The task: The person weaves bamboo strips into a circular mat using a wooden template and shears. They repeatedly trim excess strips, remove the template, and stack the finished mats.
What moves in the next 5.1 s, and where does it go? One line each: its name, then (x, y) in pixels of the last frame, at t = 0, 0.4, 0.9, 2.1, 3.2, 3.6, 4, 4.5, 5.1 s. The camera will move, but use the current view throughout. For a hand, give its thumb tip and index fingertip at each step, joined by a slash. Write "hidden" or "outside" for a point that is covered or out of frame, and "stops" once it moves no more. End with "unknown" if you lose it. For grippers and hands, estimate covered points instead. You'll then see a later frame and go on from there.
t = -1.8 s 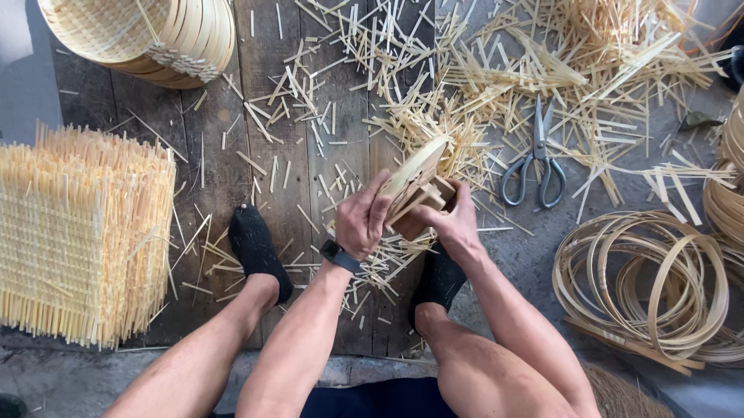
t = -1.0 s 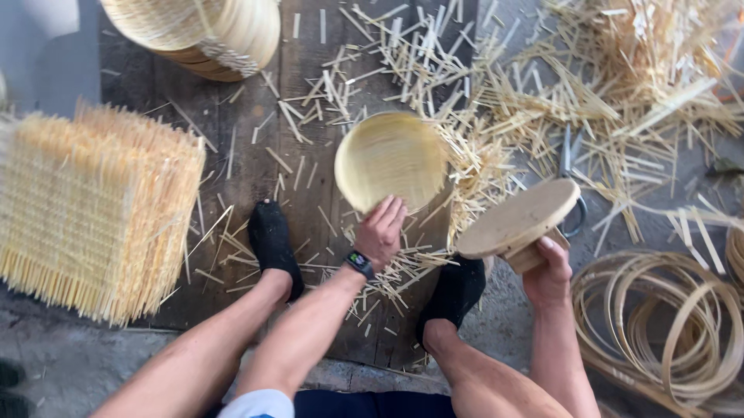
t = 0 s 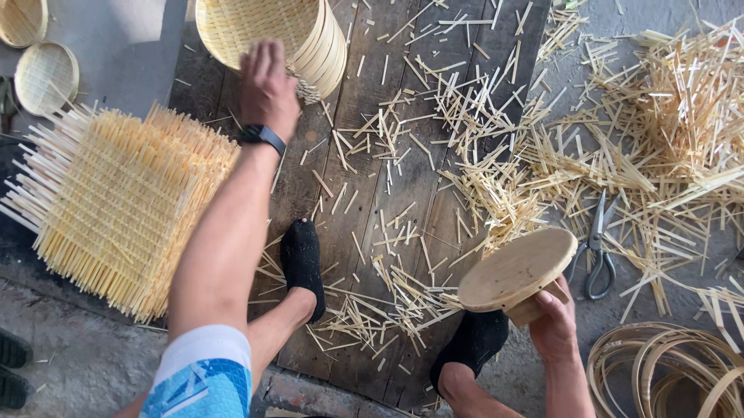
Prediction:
round wooden template: (518, 272) (451, 232) (450, 216) (449, 208) hidden hidden hidden hidden hidden
woven bamboo mat: (99, 207) (99, 207) (82, 210) outside (427, 224) (425, 212) (446, 229) stops
bamboo hoop: hidden hidden hidden hidden hidden hidden outside (566, 306) (492, 207)
left hand: (294, 79)/(284, 47) (408, 220)/(407, 222) (178, 237)/(130, 212) outside (378, 222)/(375, 212) (370, 201)/(352, 180) (369, 183)/(343, 151) (475, 220)/(490, 238) (467, 228)/(480, 228)
right hand: (546, 295)/(536, 266) (503, 253)/(482, 240) (481, 266)/(467, 272) (487, 269)/(475, 270) (485, 241)/(494, 234) (596, 295)/(625, 291) outside (726, 303)/(668, 305) (527, 284)/(552, 252)

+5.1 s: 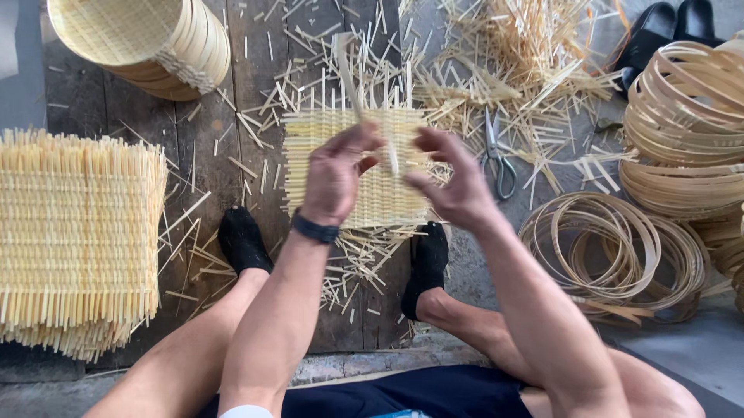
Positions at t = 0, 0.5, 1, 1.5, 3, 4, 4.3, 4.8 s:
woven bamboo mat: (357, 166) (357, 166) (357, 166) (357, 166) (357, 165) (366, 172) (366, 175) (360, 142)
bamboo hoop: (370, 110) (374, 173) (352, 182) (355, 182) (358, 172) (366, 176) (366, 178) (362, 145)
left hand: (357, 133)/(369, 134) (316, 172)/(310, 161) (305, 182)/(299, 172) (307, 180)/(303, 182) (353, 128)/(353, 121) (358, 123)/(346, 144) (347, 123)/(332, 152) (359, 187)/(356, 177)
right hand: (418, 162)/(427, 133) (432, 159)/(419, 157) (403, 174)/(407, 170) (404, 173)/(408, 170) (362, 175)/(352, 151) (391, 123)/(389, 146) (401, 124)/(402, 143) (501, 171)/(506, 178)

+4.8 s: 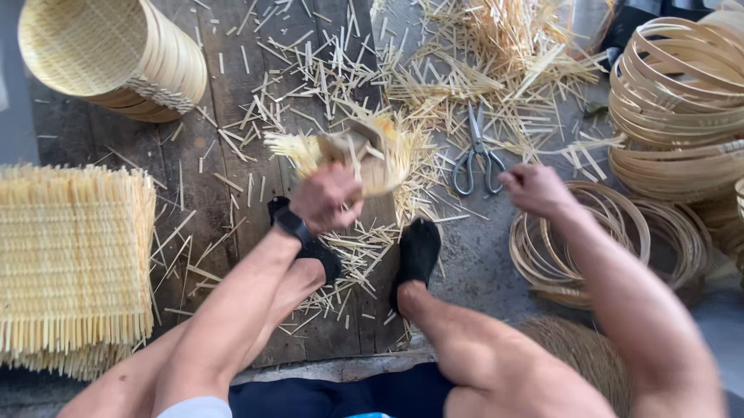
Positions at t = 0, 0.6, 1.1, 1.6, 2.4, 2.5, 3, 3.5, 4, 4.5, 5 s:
round wooden template: (358, 159) (346, 202) (354, 203) (357, 210) (360, 211) (360, 212) (365, 219) (361, 215) stops
woven bamboo mat: (355, 157) (344, 200) (353, 197) (356, 203) (359, 205) (360, 206) (365, 217) (360, 214) stops
bamboo hoop: (358, 159) (346, 202) (354, 203) (357, 210) (360, 211) (360, 212) (365, 219) (361, 215) stops
metal shears: (478, 146) (472, 199) (456, 182) (435, 207) (423, 198) (424, 199) (416, 193) (410, 192) (408, 193) (412, 199) (403, 195)
left hand: (357, 200)/(353, 190) (371, 209)/(316, 188) (374, 216)/(340, 175) (375, 227)/(346, 176) (383, 235)/(369, 188) (382, 236)/(370, 190) (373, 249)/(382, 203) (386, 220)/(347, 188) (380, 236)/(373, 206) (381, 236)/(366, 201) (378, 224)/(348, 185)
right hand: (501, 179)/(508, 185) (462, 217)/(467, 221) (431, 213)/(436, 211) (421, 222)/(434, 237) (440, 203)/(449, 200) (441, 205)/(451, 201) (432, 206)/(444, 190) (426, 205)/(437, 189) (425, 205)/(441, 193) (437, 202)/(442, 198) (427, 211)/(438, 195)

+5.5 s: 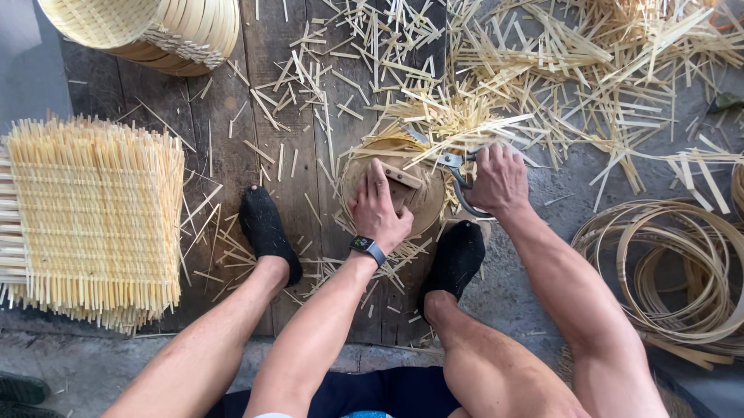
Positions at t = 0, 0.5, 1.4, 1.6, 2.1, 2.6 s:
metal shears: (451, 161) (464, 166) (480, 161) (559, 137) (543, 202) (547, 141)
left hand: (397, 208)/(370, 159) (407, 211)/(390, 157) (404, 227)/(419, 185) (390, 173)/(381, 143) (384, 164)/(375, 153) (407, 153)/(405, 140)
right hand: (472, 179)/(488, 163) (481, 171)/(495, 164) (488, 167)/(501, 172) (522, 155)/(549, 166) (518, 205)/(526, 202) (489, 185)/(517, 166)

